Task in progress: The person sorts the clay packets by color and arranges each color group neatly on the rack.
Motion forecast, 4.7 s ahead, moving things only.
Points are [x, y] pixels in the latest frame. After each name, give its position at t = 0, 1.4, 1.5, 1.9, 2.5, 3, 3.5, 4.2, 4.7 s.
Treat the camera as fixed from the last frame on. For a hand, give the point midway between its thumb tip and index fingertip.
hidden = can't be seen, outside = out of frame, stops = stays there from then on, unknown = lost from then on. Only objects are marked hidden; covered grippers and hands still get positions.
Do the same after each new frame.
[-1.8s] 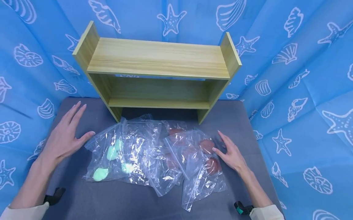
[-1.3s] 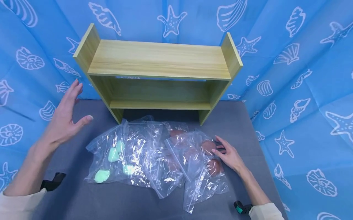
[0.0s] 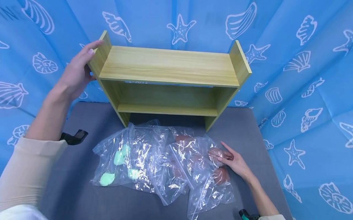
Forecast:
brown clay in clear zip bag: [215, 155] [206, 134] [204, 133] [197, 132] [191, 123] [182, 107] [170, 77] [165, 43] [176, 48]
right hand: [223, 150] [216, 134] [214, 132] [208, 132] [201, 120] [194, 101] [181, 74] [177, 41] [183, 45]

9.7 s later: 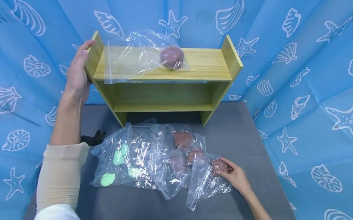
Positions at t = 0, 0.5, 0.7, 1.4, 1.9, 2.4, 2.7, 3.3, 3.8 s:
brown clay in clear zip bag: [219, 167] [220, 162] [222, 157] [221, 133] [211, 120] [197, 103] [186, 82] [167, 48] [155, 37]
right hand: [222, 165] [224, 159] [227, 154] [227, 130] [222, 119] [209, 103] [200, 83] [180, 48] [164, 36]

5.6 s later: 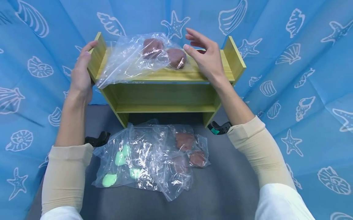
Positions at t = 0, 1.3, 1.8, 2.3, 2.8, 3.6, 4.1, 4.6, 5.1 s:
brown clay in clear zip bag: [184, 141] [184, 141] [184, 141] [184, 141] [184, 141] [185, 140] [186, 141] [189, 138] [192, 132]
right hand: [189, 38] [211, 93] [206, 114] [203, 127] [193, 136] [188, 140] [192, 137] [196, 134] [201, 128]

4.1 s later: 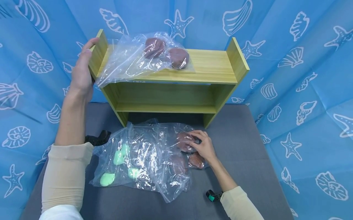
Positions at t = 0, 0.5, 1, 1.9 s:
brown clay in clear zip bag: [186, 142] [189, 139] [193, 134] [207, 115]
right hand: [192, 138] [196, 135] [202, 130] [222, 109]

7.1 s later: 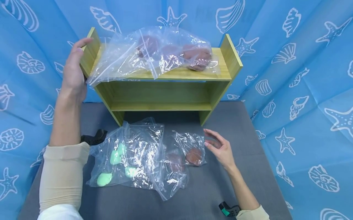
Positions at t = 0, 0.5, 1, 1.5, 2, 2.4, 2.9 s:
brown clay in clear zip bag: [194, 156] [194, 156] [193, 156] [193, 155] [194, 156] [196, 152] [199, 147]
right hand: [209, 138] [201, 148] [197, 154] [195, 156] [196, 155] [198, 152] [202, 147]

